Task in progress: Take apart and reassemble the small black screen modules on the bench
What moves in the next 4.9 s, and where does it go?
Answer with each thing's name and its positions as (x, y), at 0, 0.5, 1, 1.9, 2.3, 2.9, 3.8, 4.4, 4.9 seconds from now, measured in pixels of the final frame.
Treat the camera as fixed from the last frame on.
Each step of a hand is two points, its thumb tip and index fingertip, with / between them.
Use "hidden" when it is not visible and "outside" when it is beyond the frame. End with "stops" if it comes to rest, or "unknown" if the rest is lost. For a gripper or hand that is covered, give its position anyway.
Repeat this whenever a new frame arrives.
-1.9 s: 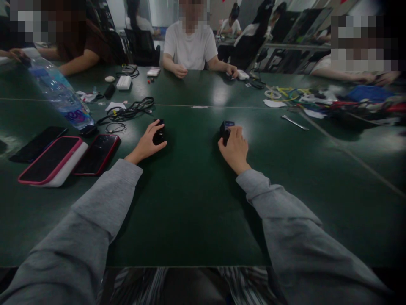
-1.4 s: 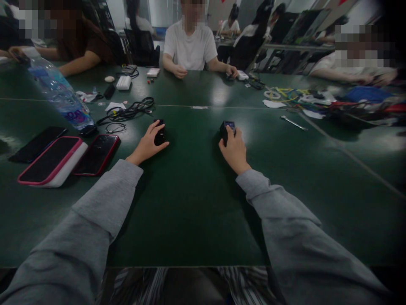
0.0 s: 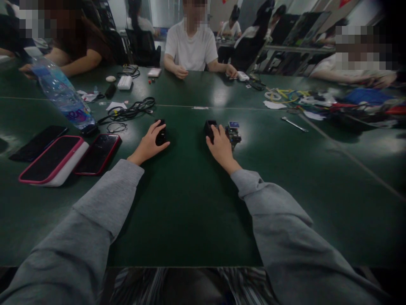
black plastic module casing: (160, 131) (162, 130) (162, 130) (162, 127) (189, 118) (184, 130) stops
left hand: (169, 144)/(166, 125) (168, 143)/(167, 126) (153, 127)/(155, 121) (152, 133)/(155, 124) (153, 133)/(156, 124) (162, 133)/(161, 124) stops
right hand: (209, 136)/(213, 124) (207, 137)/(212, 125) (191, 136)/(194, 120) (159, 139)/(159, 124) (181, 129)/(189, 113) (181, 140)/(183, 125) (193, 148)/(187, 133) (194, 147)/(190, 133) (207, 139)/(210, 127)

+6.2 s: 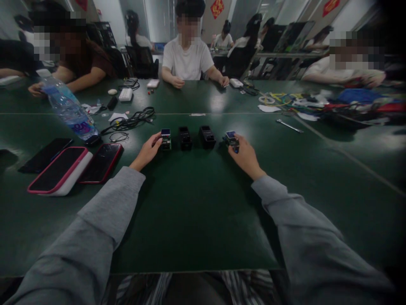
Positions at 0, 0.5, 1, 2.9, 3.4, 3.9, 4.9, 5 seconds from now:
black plastic module casing: (207, 136) (207, 136) (207, 136) hidden hidden (299, 171) (171, 160) (171, 160)
circuit board with blue screen: (232, 141) (285, 161) (404, 207) hidden hidden hidden (165, 158) (165, 158)

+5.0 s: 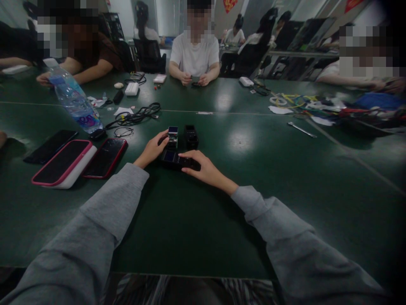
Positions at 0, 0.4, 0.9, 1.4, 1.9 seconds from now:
right hand: (183, 171)/(180, 156) (185, 165)/(184, 151) (185, 167)/(183, 154) (185, 165)/(183, 154) (187, 162)/(183, 154)

